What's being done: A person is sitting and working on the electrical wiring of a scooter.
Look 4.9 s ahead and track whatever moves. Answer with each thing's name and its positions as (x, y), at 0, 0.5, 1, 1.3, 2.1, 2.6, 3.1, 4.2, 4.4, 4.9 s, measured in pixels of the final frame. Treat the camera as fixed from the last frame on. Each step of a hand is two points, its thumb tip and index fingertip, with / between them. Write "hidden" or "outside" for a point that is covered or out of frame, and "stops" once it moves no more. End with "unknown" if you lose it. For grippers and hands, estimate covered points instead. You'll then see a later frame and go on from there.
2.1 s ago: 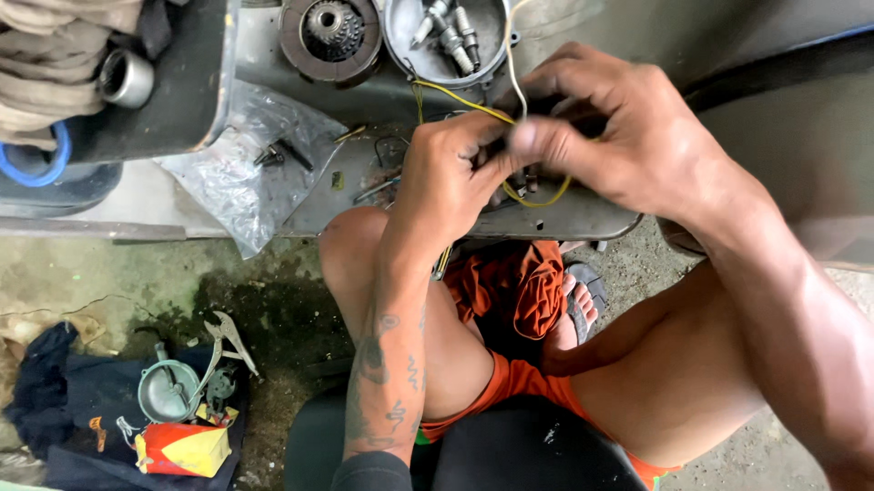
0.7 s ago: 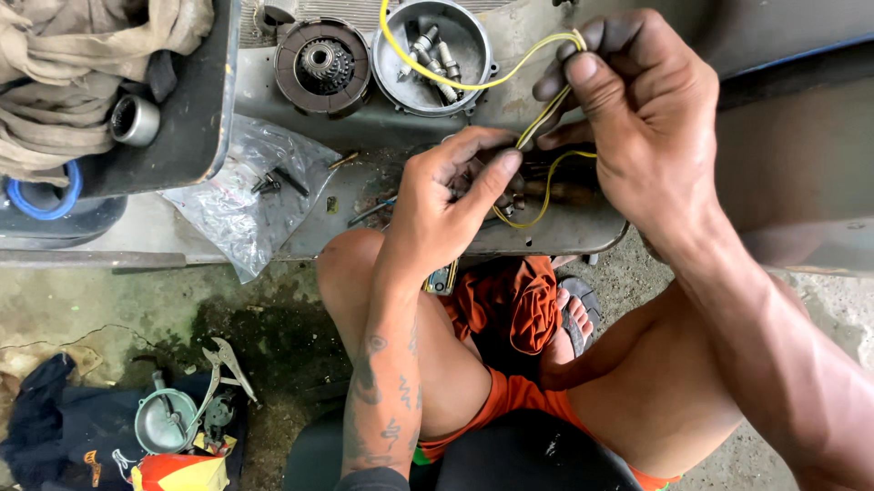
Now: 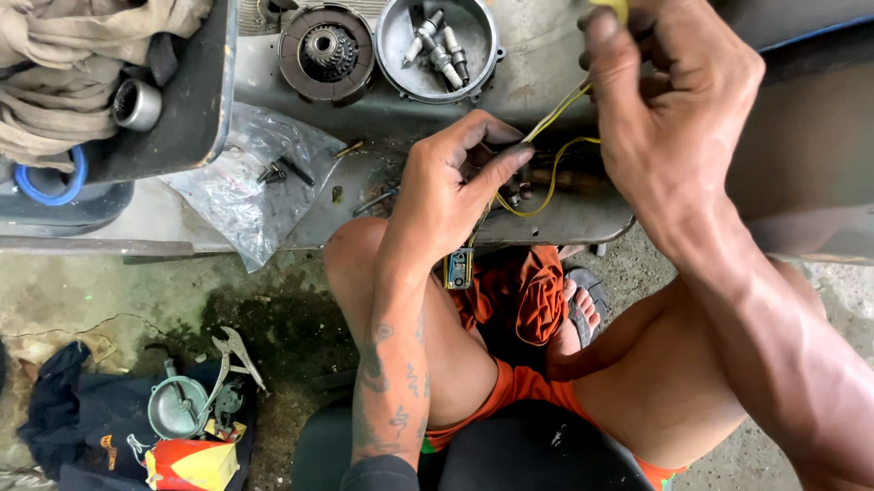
small switch board with yellow, white and blue wires: (492, 194) (466, 187) (455, 189) (462, 196) (426, 202) (472, 176) (465, 185) (481, 180) (503, 191) (499, 191)
left hand: (529, 153)/(518, 155) (437, 111)/(455, 99) (386, 116)/(403, 108) (487, 130)/(491, 114) (292, 113)/(305, 108) (503, 147)/(510, 143) (464, 139)/(486, 159) (328, 109)/(349, 105) (367, 96)/(386, 90) (489, 121)/(512, 116)
right hand: (606, 8)/(618, 67) outside/(603, 49) (612, 34)/(588, 43) (483, 168)/(484, 145) (624, 50)/(619, 94) (465, 145)/(473, 133) (497, 88)/(517, 97) unknown

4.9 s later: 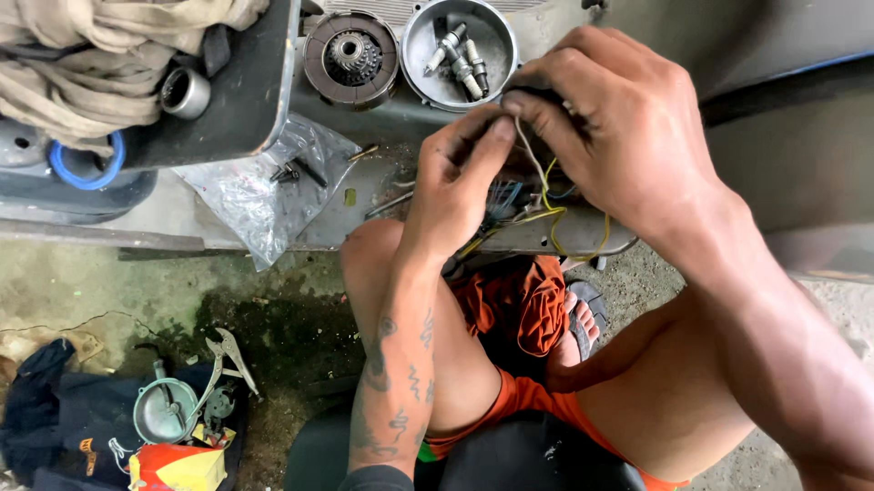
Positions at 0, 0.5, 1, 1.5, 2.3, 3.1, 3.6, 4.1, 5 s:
small switch board with yellow, white and blue wires: (516, 202) (513, 167) (479, 177) (480, 171) (566, 178) (500, 149) (548, 192) (561, 185) (544, 187)
left hand: (509, 135)/(531, 131) (487, 107)/(503, 97) (390, 107)/(413, 110) (363, 127)/(381, 115) (550, 119)/(562, 146) (384, 101)/(418, 117) (534, 117)/(543, 92) (554, 136)/(568, 83) (517, 112)/(549, 95)
right hand: (513, 88)/(523, 81) (582, 85)/(554, 129) (674, 77)/(637, 102) (839, 35)/(788, 69) (603, 85)/(599, 92) (640, 76)/(652, 113) (543, 156)/(543, 140) (571, 106)/(576, 102) (572, 133)/(603, 165)

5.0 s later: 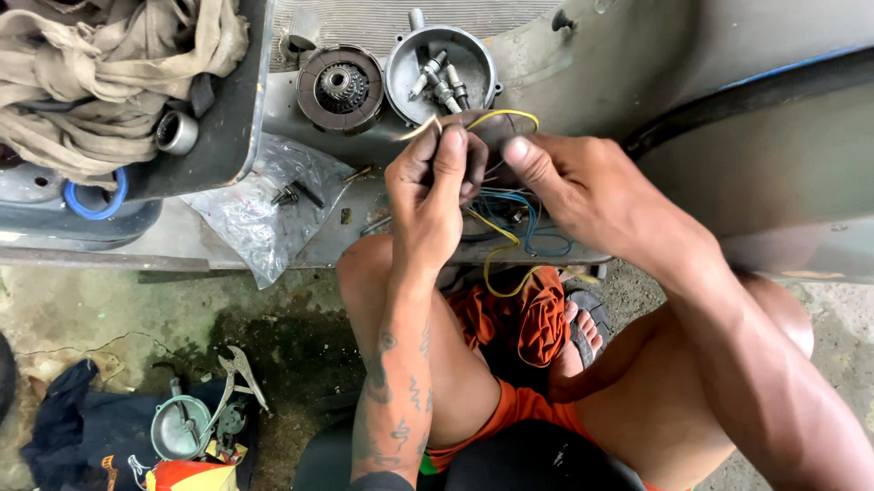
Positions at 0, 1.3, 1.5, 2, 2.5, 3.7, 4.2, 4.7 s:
small switch board with yellow, white and blue wires: (489, 202) (502, 223) (509, 228) (468, 214) (495, 215) (494, 220) (504, 204) (497, 209)
left hand: (458, 136)/(490, 119) (538, 179)/(505, 220) (523, 180)/(541, 207) (434, 123)/(468, 129) (500, 154)/(519, 149) (491, 169)/(534, 190) (503, 170)/(548, 200) (490, 157)/(496, 206)
right hand: (504, 153)/(542, 179) (513, 147)/(506, 126) (527, 122)/(562, 144) (530, 162)/(591, 185) (540, 141)/(528, 159) (542, 120)/(540, 66) (552, 105)/(534, 52) (574, 96)/(568, 55)

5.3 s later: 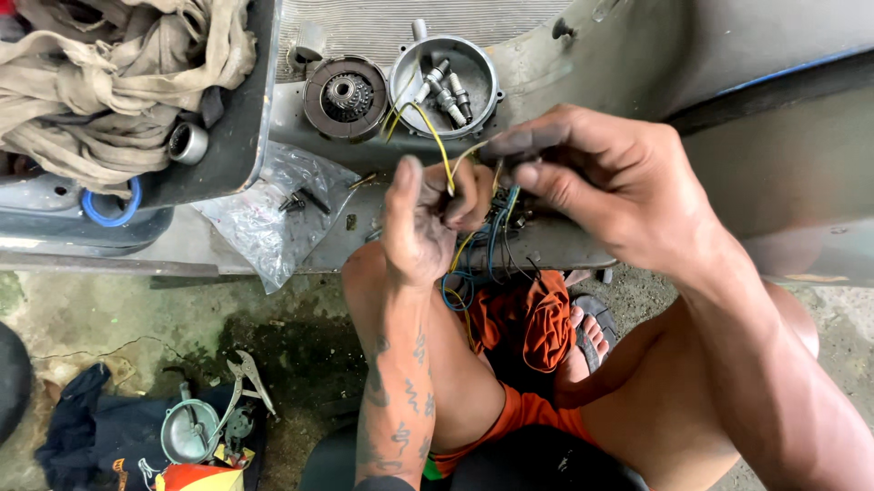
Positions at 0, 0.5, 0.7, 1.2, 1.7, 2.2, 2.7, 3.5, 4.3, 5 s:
small switch board with yellow, white and blue wires: (497, 211) (527, 223) (535, 238) (515, 198) (511, 206) (495, 206) (505, 215) (483, 200) (494, 210) (525, 202)
left hand: (427, 173)/(455, 222) (488, 202)/(468, 256) (506, 202)/(481, 251) (504, 163)/(508, 158) (448, 139)/(454, 139) (472, 159)/(479, 176) (516, 184)/(513, 212) (476, 152)/(480, 144) (490, 171)/(507, 165) (535, 178)/(533, 168)
right hand: (518, 178)/(498, 145) (531, 192)/(495, 157) (518, 161)/(589, 198) (534, 130)/(570, 190) (544, 167)/(581, 195) (551, 183)/(523, 183) (527, 140)/(581, 177) (508, 171)/(513, 140) (535, 152)/(512, 88) (536, 137)/(588, 184)

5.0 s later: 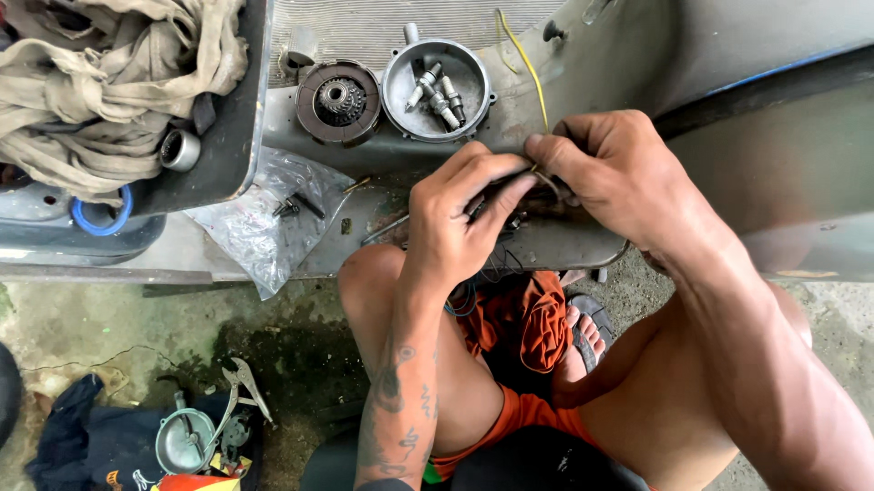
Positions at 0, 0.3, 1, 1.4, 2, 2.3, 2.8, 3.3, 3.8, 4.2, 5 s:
small switch board with yellow, white and blue wires: (519, 202) (491, 196) (517, 208) (468, 193) (448, 169) (444, 173) (494, 190) (461, 183) (509, 200) (518, 210) (498, 160)
left hand: (529, 177)/(526, 168) (483, 158)/(488, 159) (536, 187)/(527, 172) (380, 141)/(396, 132) (308, 163)/(335, 157) (280, 165)/(304, 148) (302, 157)/(322, 147) (307, 242)/(310, 243) (354, 256)/(370, 274) (522, 228)/(512, 150) (480, 109)/(493, 115)
right hand: (529, 138)/(581, 182) (525, 148)/(519, 93) (531, 127)/(549, 147) (488, 227)/(512, 227) (506, 180)/(535, 149) (520, 170)/(598, 167) (563, 190)/(600, 197) (585, 158)/(602, 148) (538, 166)/(579, 204) (528, 160)/(584, 196) (548, 155)/(611, 138)

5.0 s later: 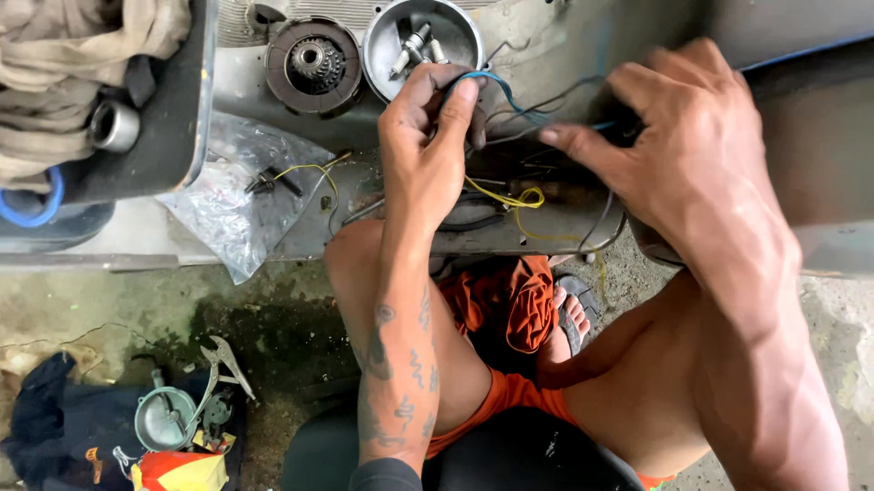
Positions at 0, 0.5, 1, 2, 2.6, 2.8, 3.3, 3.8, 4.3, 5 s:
small switch board with yellow, white and blue wires: (489, 143) (495, 130) (510, 168) (453, 140) (458, 176) (457, 169) (427, 167) (435, 202) (427, 152) (510, 161)
left hand: (470, 85)/(484, 92) (486, 110)/(488, 113) (512, 132)/(511, 143) (341, 99)/(375, 149) (425, 111)/(451, 151) (425, 123)/(454, 129) (284, 167)/(332, 227) (326, 172)/(353, 244) (276, 119)/(337, 194) (487, 136)/(506, 174)
right hand: (545, 139)/(616, 122) (554, 121)/outside (549, 109)/(524, 56) (588, 126)/(590, 130) (574, 101)/(592, 120) (591, 105)/(575, 82) (551, 162)/(570, 146) (545, 178)/(590, 93) (502, 231)/(526, 202) (690, 39)/(593, 45)

